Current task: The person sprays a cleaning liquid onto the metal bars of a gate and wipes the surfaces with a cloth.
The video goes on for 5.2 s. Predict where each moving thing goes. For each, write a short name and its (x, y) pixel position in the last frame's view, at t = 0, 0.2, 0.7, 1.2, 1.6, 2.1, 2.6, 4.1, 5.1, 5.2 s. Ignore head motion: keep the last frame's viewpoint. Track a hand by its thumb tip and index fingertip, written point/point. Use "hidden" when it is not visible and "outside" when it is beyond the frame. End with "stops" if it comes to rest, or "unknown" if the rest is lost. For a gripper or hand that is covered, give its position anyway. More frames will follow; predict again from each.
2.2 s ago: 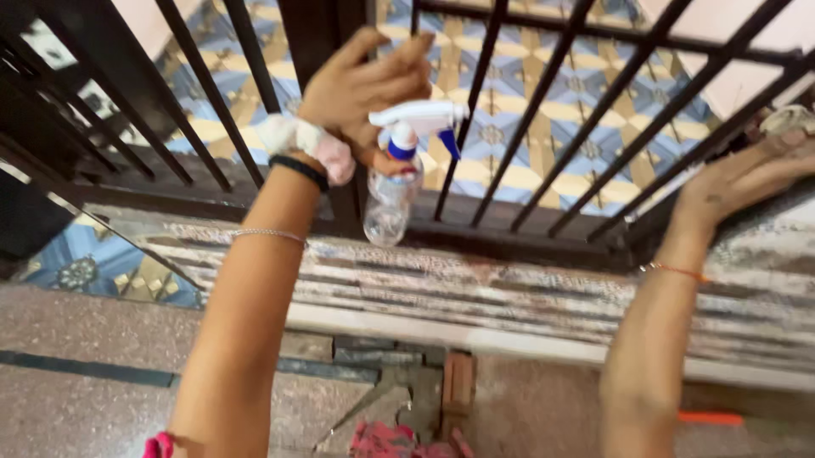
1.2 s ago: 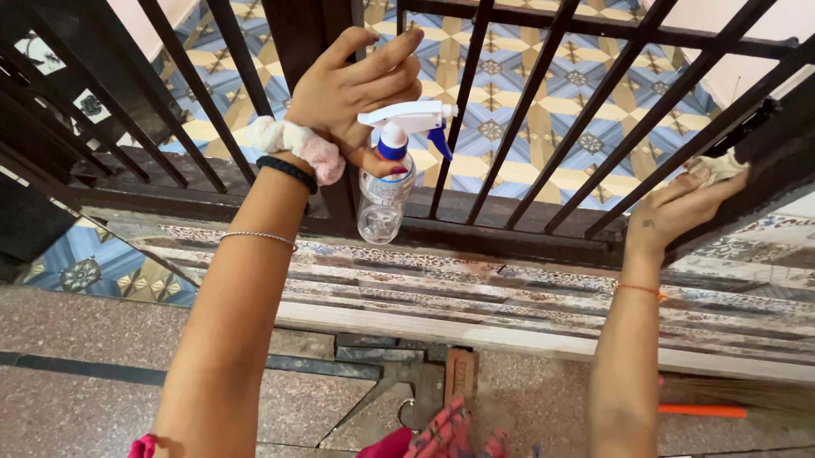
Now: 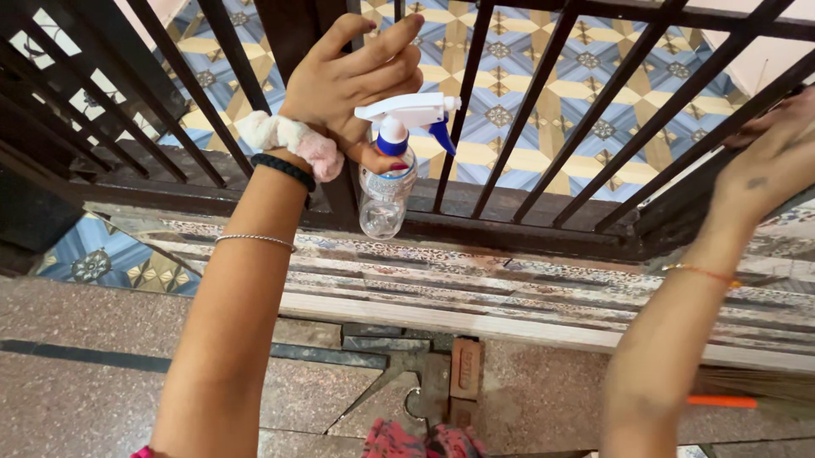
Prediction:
small beige cleaning cloth: (757, 154) (760, 153) (716, 179) (662, 212) (666, 209) (718, 175) (783, 132) outside (802, 123) (801, 122)
left hand: (414, 156)/(406, 71) (410, 149)/(403, 72) (408, 155)/(406, 70) (406, 155)/(406, 71) (408, 159)/(405, 75) (406, 134)/(399, 70) (407, 154)/(406, 69) stops
right hand: (791, 109)/(767, 113) (751, 139)/(726, 148) (714, 156)/(701, 159) (664, 193)/(649, 200) (663, 193)/(666, 194) outside/(797, 97) (781, 100)/(750, 124) outside (789, 112)/outside (789, 114)/outside

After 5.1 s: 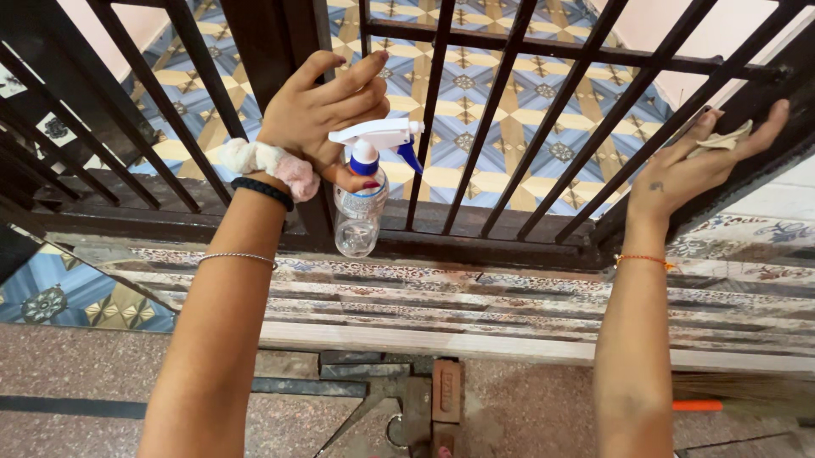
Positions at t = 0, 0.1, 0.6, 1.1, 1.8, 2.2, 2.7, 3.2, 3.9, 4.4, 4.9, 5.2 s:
small beige cleaning cloth: (723, 140) (722, 138) (712, 148) (693, 167) (681, 164) (641, 204) (613, 228) (752, 113) (683, 170) (648, 201) (610, 231) (599, 237)
left hand: (383, 175)/(377, 100) (382, 176)/(378, 99) (383, 175)/(379, 99) (374, 160)/(377, 95) (377, 176)/(377, 98) (381, 177)/(379, 101) (381, 178)/(380, 96) (377, 181)/(377, 105) (383, 174)/(372, 103) (387, 176)/(375, 106) stops
right hand: (712, 130)/(775, 114) (713, 132)/(769, 120) (704, 133)/(759, 116) (687, 137)/(656, 154) (680, 169)/(734, 142) (637, 185)/(644, 173) (607, 210)/(622, 197) (739, 90)/(739, 89) (674, 136)/(667, 128) (639, 173)/(634, 164) (602, 209)/(604, 204) (591, 233)/(617, 221)

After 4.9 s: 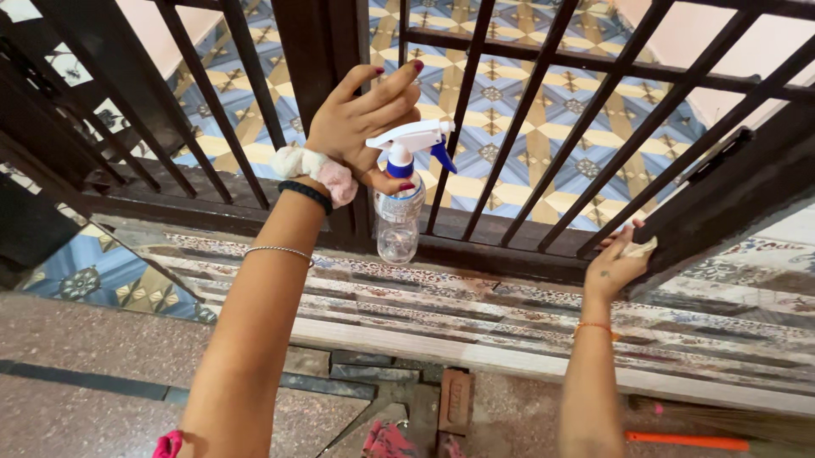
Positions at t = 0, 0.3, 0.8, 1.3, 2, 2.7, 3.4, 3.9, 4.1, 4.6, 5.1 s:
small beige cleaning cloth: (638, 247) (625, 253) (674, 168) (660, 124) (586, 205) (583, 205) (630, 171) (566, 233) (574, 219) (573, 229) (590, 274)
left hand: (418, 175)/(410, 110) (419, 180)/(413, 112) (416, 185)/(408, 112) (416, 184)/(407, 113) (420, 186)/(409, 116) (416, 190)/(413, 114) (419, 190)/(412, 107) (419, 187)/(412, 107) (418, 176)/(408, 96) (422, 192)/(414, 111) (421, 185)/(415, 111)
right hand: (630, 225)/(633, 219) (617, 248)/(645, 238) (685, 167)/(704, 170) (640, 124)/(651, 115) (578, 197)/(578, 192) (577, 201)/(617, 189) (649, 135)/(628, 163) (558, 210)/(549, 227) (561, 202)/(563, 205) (572, 198)/(567, 202) (585, 250)/(591, 244)

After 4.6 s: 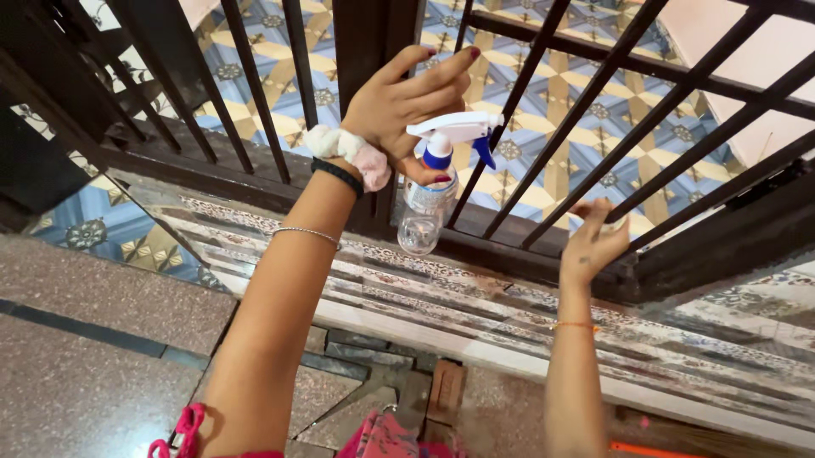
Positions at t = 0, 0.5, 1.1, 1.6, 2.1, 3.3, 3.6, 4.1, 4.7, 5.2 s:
small beige cleaning cloth: (599, 228) (612, 276) (582, 198) (642, 135) (597, 198) (641, 142) (580, 197) (654, 130) (585, 194) (515, 192)
left hand: (458, 176)/(459, 88) (458, 168)/(460, 88) (458, 172)/(460, 96) (460, 172)/(463, 93) (456, 157)/(466, 81) (452, 179)/(465, 94) (450, 179)/(459, 94) (448, 183)/(460, 92) (446, 175)/(458, 85) (445, 172)/(465, 102)
right hand: (602, 196)/(596, 200) (610, 251)/(616, 246) (578, 171)/(569, 183) (619, 109)/(651, 103) (596, 166)/(582, 180) (639, 108)/(621, 121) (579, 166)/(567, 184) (645, 107)/(643, 112) (585, 188)/(598, 187) (528, 174)/(525, 172)

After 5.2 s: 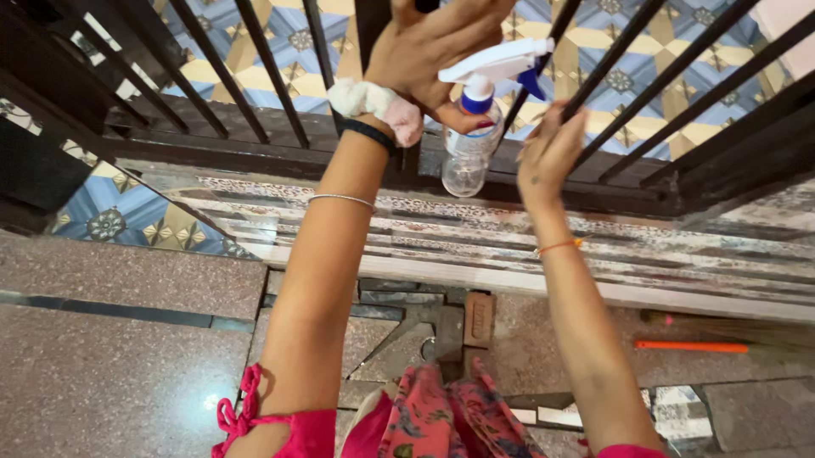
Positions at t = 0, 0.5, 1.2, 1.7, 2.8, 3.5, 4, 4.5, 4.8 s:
small beige cleaning cloth: (541, 130) (573, 59) (566, 66) (537, 116) (580, 204) (507, 190) (604, 197) hidden hidden
left hand: (473, 115)/(490, 31) (474, 117)/(487, 32) (472, 120)/(490, 29) (483, 123)/(486, 29) (480, 120)/(468, 29) (489, 116)/(479, 34) (489, 92)/(472, 29) (498, 107)/(481, 30) (492, 107)/(475, 34)
right hand: (555, 108)/(550, 107) (601, 51)/(637, 13) (597, 63)/(598, 39) (552, 107)/(553, 102) (563, 198)/(564, 191) (507, 199)/(504, 178) (608, 198)/(612, 194) (545, 184)/(548, 184) (502, 181)/(505, 178)

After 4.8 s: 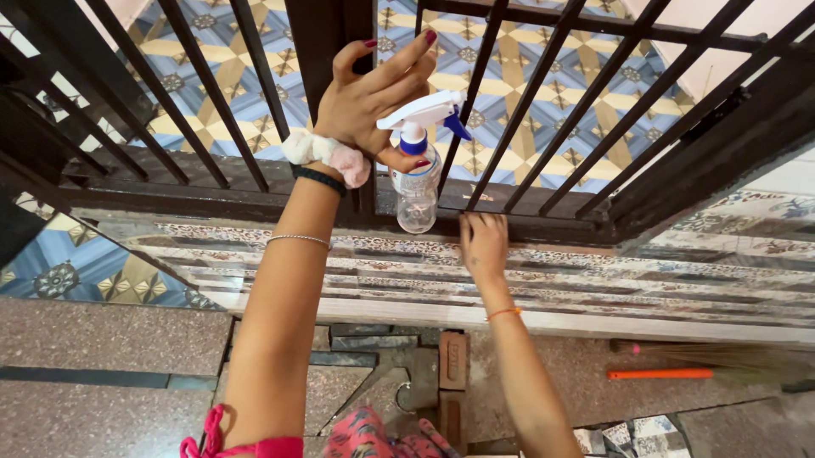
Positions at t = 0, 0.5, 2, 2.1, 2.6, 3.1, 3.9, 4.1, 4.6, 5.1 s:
small beige cleaning cloth: hidden hidden (574, 225) (581, 229) (571, 208) (572, 207) (672, 113) (664, 118) (675, 113) (631, 155)
right hand: (462, 217)/(464, 214) (561, 221)/(564, 222) (554, 226)/(563, 219) (552, 231)/(567, 220) (549, 223)/(564, 205) (554, 228)/(561, 212) (699, 103)/(692, 92) (705, 108)/(704, 96) (723, 92)/(678, 104) (665, 142)/(628, 144)

